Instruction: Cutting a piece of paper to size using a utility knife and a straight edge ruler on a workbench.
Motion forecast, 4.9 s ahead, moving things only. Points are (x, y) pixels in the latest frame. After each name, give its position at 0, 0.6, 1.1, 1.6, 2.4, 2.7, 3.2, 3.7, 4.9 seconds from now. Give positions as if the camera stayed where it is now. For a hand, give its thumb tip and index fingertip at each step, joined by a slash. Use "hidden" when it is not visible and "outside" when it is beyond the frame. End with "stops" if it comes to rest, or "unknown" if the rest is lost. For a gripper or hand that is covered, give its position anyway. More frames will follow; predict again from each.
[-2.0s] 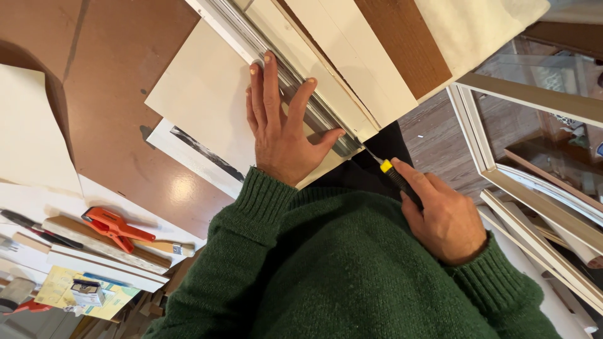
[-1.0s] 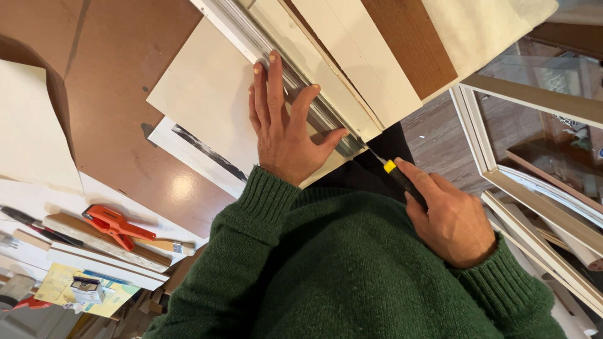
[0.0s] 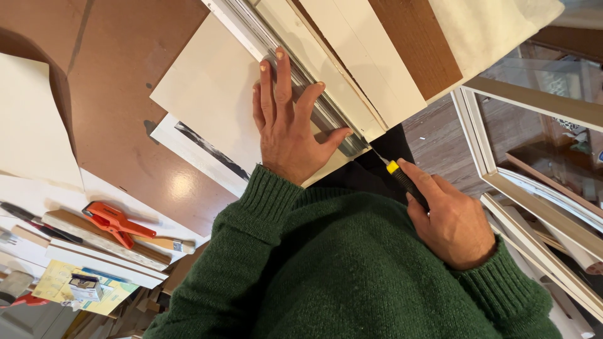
yellow and black utility knife: (400, 175) (364, 101) (310, 79) (311, 74) (365, 96) (402, 173) (400, 176) (399, 177) (369, 121)
left hand: (347, 129)/(320, 90) (349, 134)/(321, 90) (334, 121)/(318, 93) (345, 130)/(320, 92) stops
right hand: (410, 200)/(404, 161) (370, 130)/(373, 80) (326, 113)/(322, 57) (331, 104)/(317, 51) (370, 124)/(369, 80) (408, 195)/(410, 159) (413, 201)/(406, 162) (410, 199)/(406, 163) (377, 145)/(379, 104)

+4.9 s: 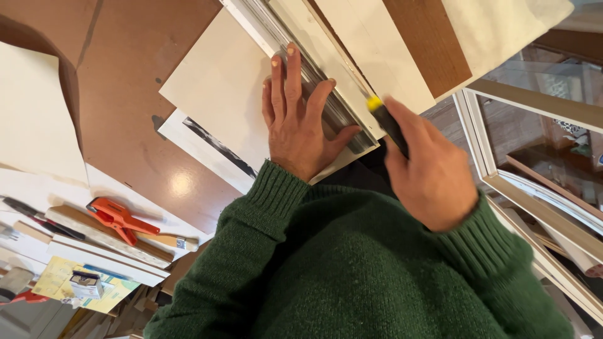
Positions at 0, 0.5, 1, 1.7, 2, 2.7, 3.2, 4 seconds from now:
yellow and black utility knife: (383, 116) (333, 78) (377, 66) (451, 177) (459, 175) (470, 182) (469, 175) (442, 143)
left hand: (356, 128)/(331, 83) (352, 118)/(328, 86) (357, 128)/(331, 82) (363, 133)/(300, 65) (369, 127)/(300, 50) (355, 112)/(294, 38) (357, 112)/(299, 42) (377, 126)/(314, 42)
right hand: (391, 140)/(394, 98) (351, 111)/(342, 56) (382, 98)/(388, 55) (457, 171)/(438, 173) (464, 173)/(445, 173) (473, 182)/(456, 175) (472, 172)/(455, 165) (456, 146)/(431, 133)

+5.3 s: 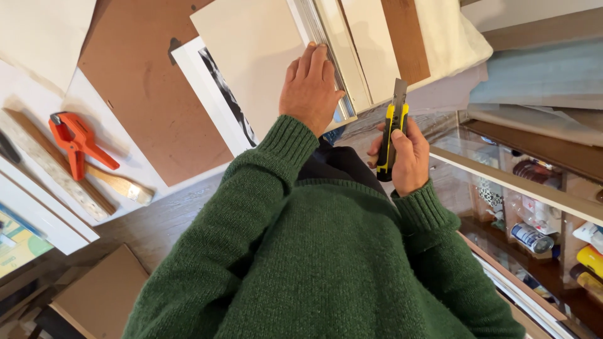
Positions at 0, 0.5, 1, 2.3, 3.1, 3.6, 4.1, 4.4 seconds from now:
yellow and black utility knife: (392, 132) (369, 154) (299, 162) (248, 160) (224, 186) (214, 209) (185, 216) (172, 218)
red and black handled pliers: (8, 148) (8, 148) (8, 148) outside (247, 136) (271, 160) (314, 177) (281, 174)
left hand: (343, 92)/(322, 57) (166, 138)/(139, 134) (50, 156)/(29, 155) outside (214, 203)/(198, 189) (224, 226)/(219, 199) (181, 221)/(198, 220) (169, 225)/(182, 221)
right hand: (399, 130)/(384, 127) (376, 148)/(362, 147) (303, 159)/(294, 157) (238, 167)/(243, 164) (227, 182)/(226, 176) (242, 191)/(231, 166) (270, 215)/(263, 212) (235, 203)/(238, 189)

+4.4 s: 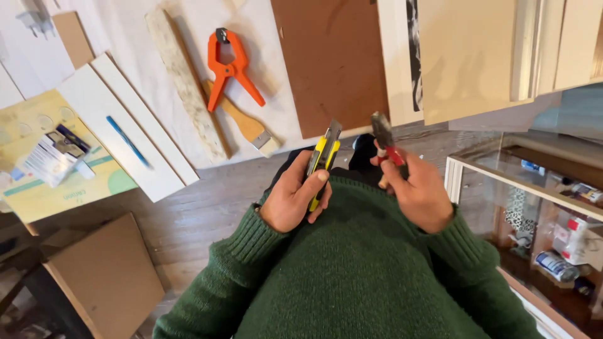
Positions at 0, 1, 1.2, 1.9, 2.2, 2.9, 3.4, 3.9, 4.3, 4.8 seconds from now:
yellow and black utility knife: (323, 162) (315, 158) (315, 159) (315, 160) (316, 160) (316, 165) (317, 169) stops
red and black handled pliers: (389, 151) (361, 146) (361, 147) (361, 146) (361, 147) (361, 154) (369, 164) (366, 164) stops
left hand: (324, 168)/(328, 169) (316, 166)/(318, 171) (316, 166)/(322, 170) (315, 168)/(315, 176) (317, 169)/(314, 178) (315, 174)/(316, 181) (317, 178)/(318, 184) (313, 179)/(317, 185) (310, 178)/(315, 185) (314, 185)/(316, 188)
right hand: (386, 161)/(380, 150) (356, 159)/(360, 142) (356, 158)/(359, 144) (359, 160)/(362, 146) (359, 161)/(363, 146) (357, 170)/(363, 159) (363, 175)/(357, 183) (360, 175)/(358, 180) (359, 177)/(364, 169) (380, 179)/(375, 164)

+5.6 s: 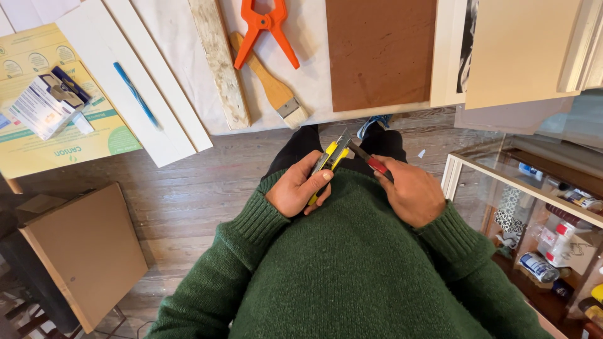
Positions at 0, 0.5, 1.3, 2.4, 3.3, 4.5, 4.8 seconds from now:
yellow and black utility knife: (329, 162) (329, 163) (329, 160) (321, 158) (438, 141) outside outside
red and black handled pliers: (372, 162) (374, 151) (373, 151) (363, 124) (376, 40) stops
left hand: (329, 173)/(330, 178) (329, 172)/(329, 178) (329, 173)/(329, 177) (317, 165)/(319, 173) (431, 161)/(421, 133) (544, 40)/outside (556, 43)/outside
right hand: (377, 173)/(376, 157) (373, 164)/(376, 149) (373, 163)/(378, 147) (361, 130)/(354, 134) (433, 155)/(423, 145) outside outside

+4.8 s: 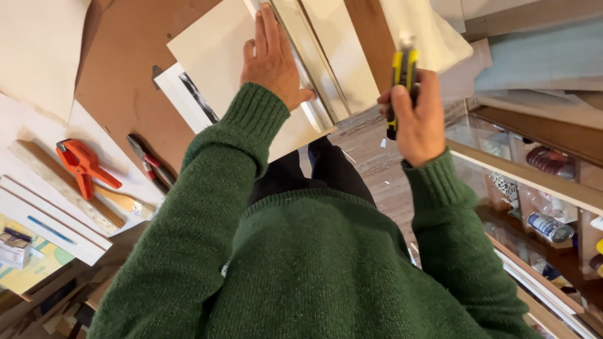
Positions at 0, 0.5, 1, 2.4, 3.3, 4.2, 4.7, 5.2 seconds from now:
yellow and black utility knife: (403, 83) (305, 38) (289, 25) (346, 141) (289, 23) (305, 63) (373, 170) (299, 41)
left hand: (314, 94)/(270, 21) (315, 102)/(274, 23) (314, 98)/(277, 26) (319, 94)/(275, 24) (317, 95)/(275, 26) (316, 94)/(283, 28) (318, 97)/(276, 24) (317, 107)/(274, 24)
right hand: (401, 85)/(404, 76) (311, 61)/(313, 19) (295, 46)/(285, 8) (350, 155)/(346, 130) (293, 39)/(287, 7) (308, 79)/(302, 55) (372, 182)/(370, 163) (304, 55)/(298, 22)

